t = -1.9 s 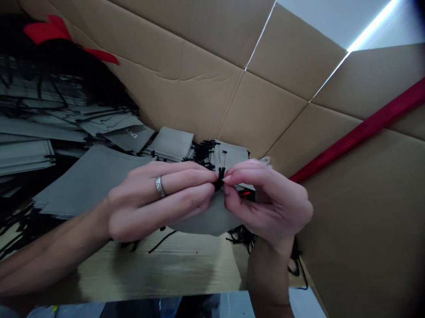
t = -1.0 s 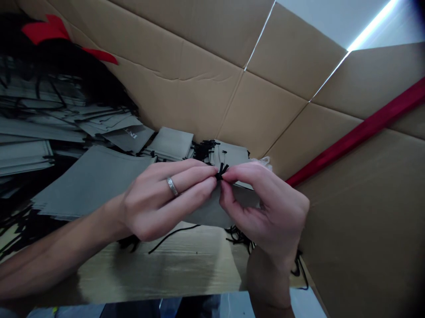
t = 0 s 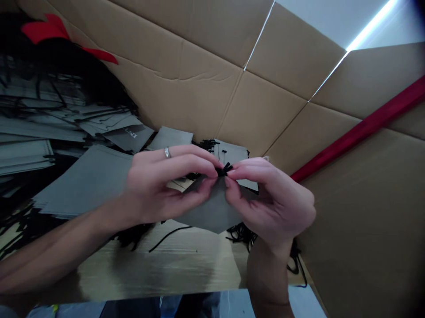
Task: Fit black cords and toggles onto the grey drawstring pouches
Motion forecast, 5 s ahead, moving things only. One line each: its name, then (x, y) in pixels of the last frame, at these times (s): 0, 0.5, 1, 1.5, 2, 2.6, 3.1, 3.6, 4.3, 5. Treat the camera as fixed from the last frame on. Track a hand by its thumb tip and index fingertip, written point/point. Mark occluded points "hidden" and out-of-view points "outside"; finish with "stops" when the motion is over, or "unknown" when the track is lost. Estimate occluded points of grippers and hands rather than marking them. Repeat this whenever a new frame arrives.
grey drawstring pouch with black cord: (211, 208) (211, 210) (212, 202) (202, 222) (188, 238) (195, 218) (193, 223) (188, 249) (184, 231) (187, 235)
right hand: (229, 176)/(228, 182) (227, 179)/(224, 187) (235, 175)/(237, 175) (223, 192)/(226, 193) (225, 199)/(228, 192) (232, 184)/(227, 185) (216, 211)/(216, 187) (222, 202)/(226, 200) (229, 192)/(217, 187) (234, 177)/(220, 181)

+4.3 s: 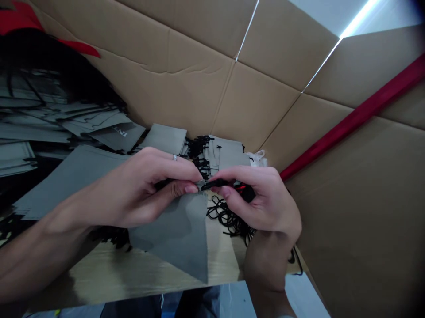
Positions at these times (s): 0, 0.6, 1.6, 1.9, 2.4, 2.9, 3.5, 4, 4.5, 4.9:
grey drawstring pouch with black cord: (174, 230) (177, 234) (149, 279) (161, 255) (159, 261) (163, 247) (151, 270) (208, 225) (177, 204) (169, 205)
right hand: (222, 187)/(209, 183) (225, 172)/(211, 176) (204, 221)/(196, 221) (208, 189)/(200, 189) (208, 184)/(195, 191) (207, 190)/(199, 181) (218, 192)/(215, 214) (235, 146)/(230, 171) (213, 167)/(220, 157) (217, 159)/(218, 155)

